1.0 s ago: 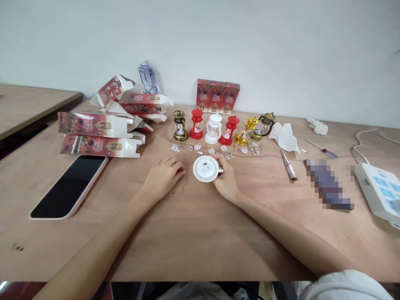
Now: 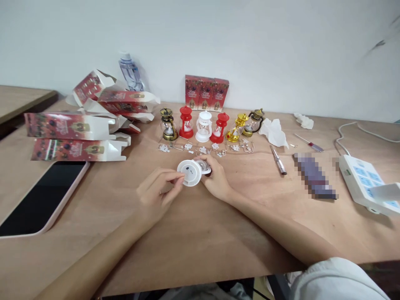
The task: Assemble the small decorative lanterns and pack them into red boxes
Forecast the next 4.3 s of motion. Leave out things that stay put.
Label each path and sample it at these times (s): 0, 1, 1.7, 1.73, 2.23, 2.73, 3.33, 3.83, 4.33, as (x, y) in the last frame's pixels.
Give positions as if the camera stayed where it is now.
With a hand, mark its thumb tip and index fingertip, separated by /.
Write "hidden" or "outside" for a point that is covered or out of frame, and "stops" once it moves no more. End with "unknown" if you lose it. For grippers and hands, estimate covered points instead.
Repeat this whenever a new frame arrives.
white lantern: (193, 171) (194, 173) (193, 175) (193, 175) (192, 176) (191, 175) (206, 164) (214, 169) (214, 169)
wire lantern handle: hidden hidden hidden hidden hidden hidden (169, 189) (172, 181) (166, 172)
right hand: (200, 174)/(194, 163) (200, 175)/(194, 164) (199, 176)/(191, 167) (199, 176)/(191, 167) (199, 176)/(190, 168) (192, 177)/(190, 165) (219, 151)/(213, 154) (221, 146)/(205, 160) (217, 155)/(208, 158)

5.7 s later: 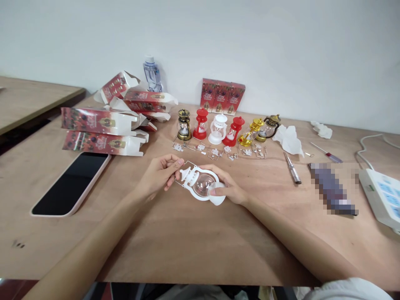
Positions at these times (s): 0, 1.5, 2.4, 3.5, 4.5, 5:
white lantern: (203, 183) (208, 184) (202, 179) (202, 177) (214, 167) (214, 167)
left hand: (187, 160)/(183, 166) (190, 162)/(183, 167) (186, 160)/(178, 166) (205, 227)/(217, 225) unknown
right hand: (208, 194)/(198, 170) (220, 190)/(200, 172) (212, 190)/(198, 166) (202, 200)/(201, 169) (201, 211)/(188, 208) (201, 197)/(196, 181)

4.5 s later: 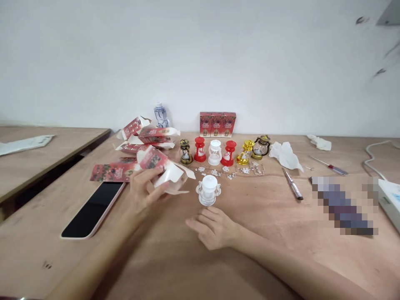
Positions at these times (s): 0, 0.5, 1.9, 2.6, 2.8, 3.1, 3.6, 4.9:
right hand: (199, 230)/(187, 226) (199, 217)/(193, 201) (200, 216)/(203, 226) (201, 219)/(202, 212) (206, 219)/(199, 212) (206, 221)/(201, 202) (211, 221)/(208, 201) (199, 213)/(200, 209)

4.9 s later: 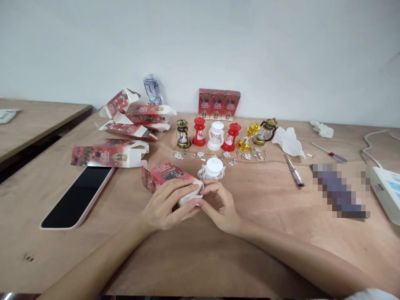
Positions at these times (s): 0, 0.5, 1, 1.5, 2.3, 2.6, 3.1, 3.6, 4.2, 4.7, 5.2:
white lantern: (212, 171) (212, 171) (212, 171) (212, 175) (189, 143) (185, 158) (181, 168) (184, 184) (186, 191) hidden hidden
red lantern box: (173, 182) (180, 189) (174, 169) (178, 173) (175, 174) (173, 175) (173, 179) (175, 190) (179, 192) (179, 191) (185, 191)
left hand: (198, 204)/(197, 203) (196, 245)/(196, 230) (186, 193)/(154, 157) (186, 191)/(168, 156) (190, 192)/(165, 163) (190, 192)/(164, 164) (191, 194)/(171, 160) (193, 203)/(185, 175) (198, 208)/(180, 163) (195, 203)/(174, 170) (199, 210)/(193, 171)
right hand: (200, 201)/(202, 197) (191, 232)/(192, 204) (196, 213)/(184, 220) (208, 186)/(215, 166) (185, 155)/(202, 129) (180, 179)/(193, 149) (183, 175)/(184, 169) (190, 165)/(190, 144) (197, 177)/(179, 167) (194, 190)/(173, 181) (193, 209)/(183, 202)

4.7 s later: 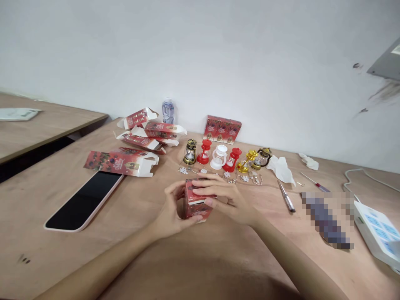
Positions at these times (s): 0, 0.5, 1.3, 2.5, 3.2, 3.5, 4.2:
red lantern box: (198, 200) (200, 202) (246, 133) stops
bronze lantern: (261, 158) (261, 158) (261, 158) (225, 222) (203, 194) (204, 195) (207, 198)
left hand: (200, 217)/(188, 183) (203, 223)/(201, 186) (200, 221)/(207, 203) (221, 231)/(226, 195) (207, 200)/(203, 184) (207, 200)/(203, 185) (206, 201)/(205, 187)
right hand: (206, 202)/(191, 192) (202, 220)/(193, 212) (248, 135)/(252, 122) (226, 192)/(222, 201) (256, 178)/(250, 176) (252, 180)/(247, 182) (218, 204)/(214, 202)

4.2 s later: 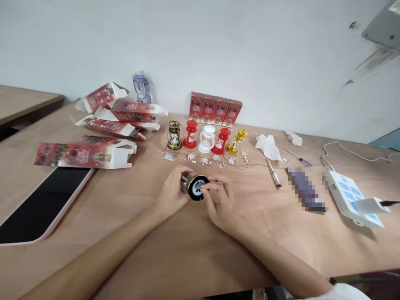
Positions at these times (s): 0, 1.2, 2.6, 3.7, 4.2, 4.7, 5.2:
bronze lantern: (194, 185) (191, 183) (193, 184) (190, 178) stops
left hand: (194, 188)/(192, 174) (193, 186)/(189, 171) (191, 185)/(190, 172) (187, 182)/(184, 170) stops
right hand: (206, 190)/(202, 188) (248, 159)/(246, 162) (246, 158)/(245, 160) (200, 179)/(193, 177) (198, 176)/(200, 172) (198, 178)/(197, 179) (197, 176)/(203, 172)

